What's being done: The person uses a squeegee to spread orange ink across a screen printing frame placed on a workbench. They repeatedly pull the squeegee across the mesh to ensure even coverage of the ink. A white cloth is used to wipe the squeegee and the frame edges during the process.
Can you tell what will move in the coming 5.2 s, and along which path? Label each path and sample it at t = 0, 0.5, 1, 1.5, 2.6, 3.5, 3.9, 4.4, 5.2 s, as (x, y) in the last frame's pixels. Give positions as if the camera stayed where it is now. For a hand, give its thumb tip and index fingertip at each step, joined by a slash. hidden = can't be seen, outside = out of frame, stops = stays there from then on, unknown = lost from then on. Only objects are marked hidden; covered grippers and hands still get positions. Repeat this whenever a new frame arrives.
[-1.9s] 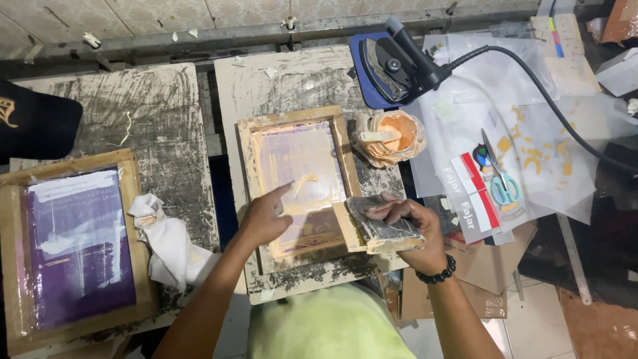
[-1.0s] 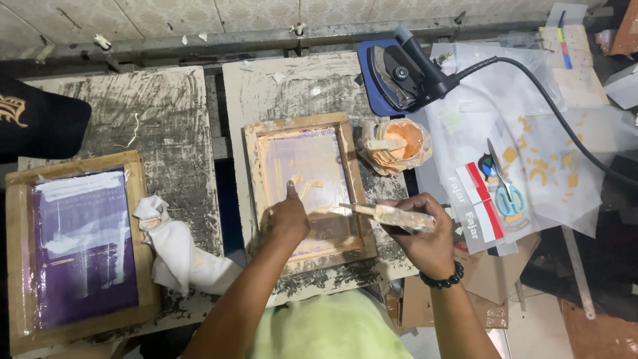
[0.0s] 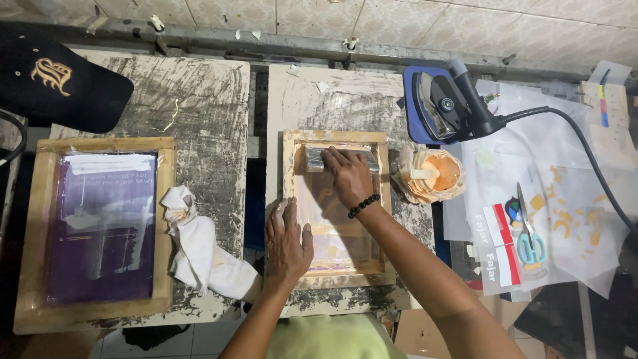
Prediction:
ink-stained squeegee: (341, 160) (341, 153) (344, 177) (347, 170) (342, 178) (344, 183) (343, 167) (341, 195) (336, 198)
right hand: (333, 164)/(326, 155) (339, 161)/(324, 145) (336, 177)/(330, 178) (338, 174)/(331, 173) (338, 182)/(331, 181) (337, 187)/(331, 184) (340, 173)/(333, 169) (340, 202)/(336, 201) (334, 201)/(326, 194)

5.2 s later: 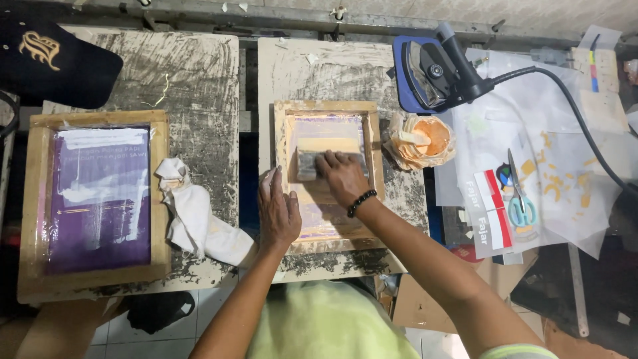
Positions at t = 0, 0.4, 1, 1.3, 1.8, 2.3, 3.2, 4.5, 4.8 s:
ink-stained squeegee: (329, 166) (335, 130) (331, 185) (329, 206) (340, 188) (332, 203) (331, 151) (331, 177) (336, 135)
right hand: (327, 169)/(319, 163) (336, 138)/(332, 135) (333, 189)/(330, 191) (331, 207)/(326, 207) (343, 198)/(334, 178) (327, 211)/(315, 194) (333, 158)/(322, 138) (330, 177)/(324, 171) (339, 143)/(333, 140)

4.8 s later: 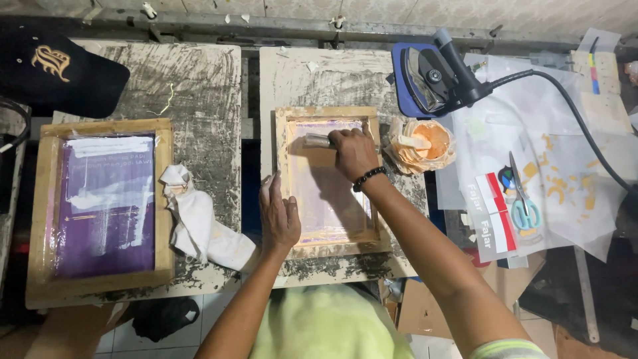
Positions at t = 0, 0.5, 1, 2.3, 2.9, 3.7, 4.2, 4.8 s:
ink-stained squeegee: (336, 141) (338, 176) (337, 179) (331, 172) (334, 184) (340, 158) (342, 149) (341, 148)
white cloth: (199, 222) (199, 222) (199, 222) (199, 222) (199, 222) (210, 211) (257, 241) (257, 257)
left hand: (291, 197)/(280, 173) (291, 197)/(280, 171) (291, 198)/(282, 173) (291, 197)/(282, 172) (293, 199)/(284, 174) (218, 222)/(211, 221) (240, 207)/(238, 222) (250, 224)/(240, 249)
right hand: (339, 148)/(334, 145) (344, 180)/(337, 179) (340, 182)/(334, 177) (336, 179)/(329, 176) (333, 188)/(325, 182) (348, 174)/(346, 160) (352, 167)/(350, 154) (340, 154)/(333, 146)

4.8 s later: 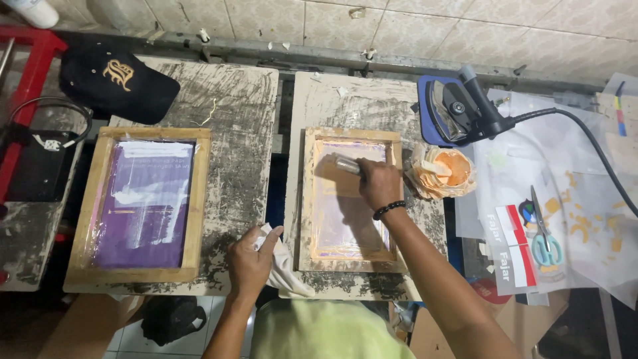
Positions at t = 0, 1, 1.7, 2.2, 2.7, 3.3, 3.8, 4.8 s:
ink-stained squeegee: (363, 169) (355, 204) (358, 182) (355, 197) (355, 176) (355, 162) (353, 212) (347, 215)
white cloth: (279, 263) (312, 252) (311, 264) (310, 253) (264, 256) (250, 246) (260, 233) (339, 101)
left hand: (275, 231)/(263, 254) (297, 230)/(285, 255) (296, 253)/(298, 247) (284, 235)/(281, 247) (240, 236)/(250, 220) (237, 217)/(235, 217) (255, 216)/(238, 221) (425, 116)/(434, 104)
right hand: (362, 174)/(356, 167) (363, 205)/(350, 200) (363, 182)/(352, 175) (361, 200)/(349, 190) (352, 180)/(346, 168) (361, 167)/(350, 164) (351, 219)/(349, 213) (352, 214)/(347, 211)

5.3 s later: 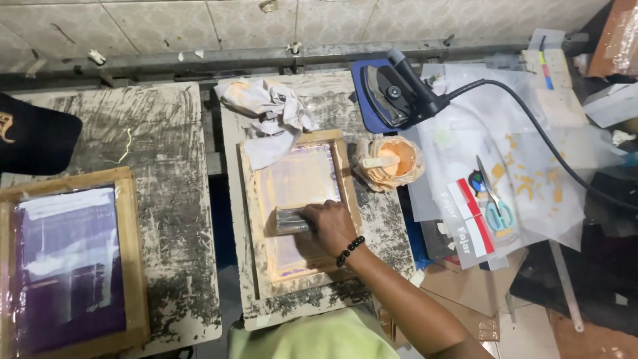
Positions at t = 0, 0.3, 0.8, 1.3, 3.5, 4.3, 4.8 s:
ink-stained squeegee: (306, 219) (306, 222) (305, 225) (305, 223) (297, 179) (298, 195) (298, 187)
right hand: (309, 225)/(307, 225) (312, 230)/(308, 228) (313, 236)/(306, 230) (313, 234)/(306, 229) (303, 186)/(297, 186) (305, 202)/(289, 189) (305, 191)/(290, 186)

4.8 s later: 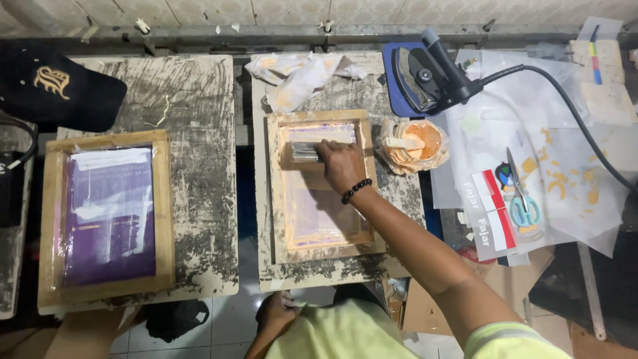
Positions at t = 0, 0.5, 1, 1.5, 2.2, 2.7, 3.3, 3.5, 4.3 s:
ink-stained squeegee: (322, 152) (326, 193) (322, 134) (330, 185) (327, 136) (321, 134) (319, 194) (328, 195) (322, 143)
left hand: (299, 309)/(291, 303) (260, 325)/(257, 324) (281, 250)/(270, 235) (282, 249)/(270, 230) (283, 247)/(271, 230) (282, 255)/(271, 231) stops
right hand: (328, 156)/(314, 150) (333, 194)/(321, 189) (331, 141)/(319, 143) (342, 188)/(322, 180) (337, 143)/(326, 141) (310, 140)/(319, 140) (314, 191)/(315, 190) (320, 192)/(316, 186) (318, 142)/(314, 142)

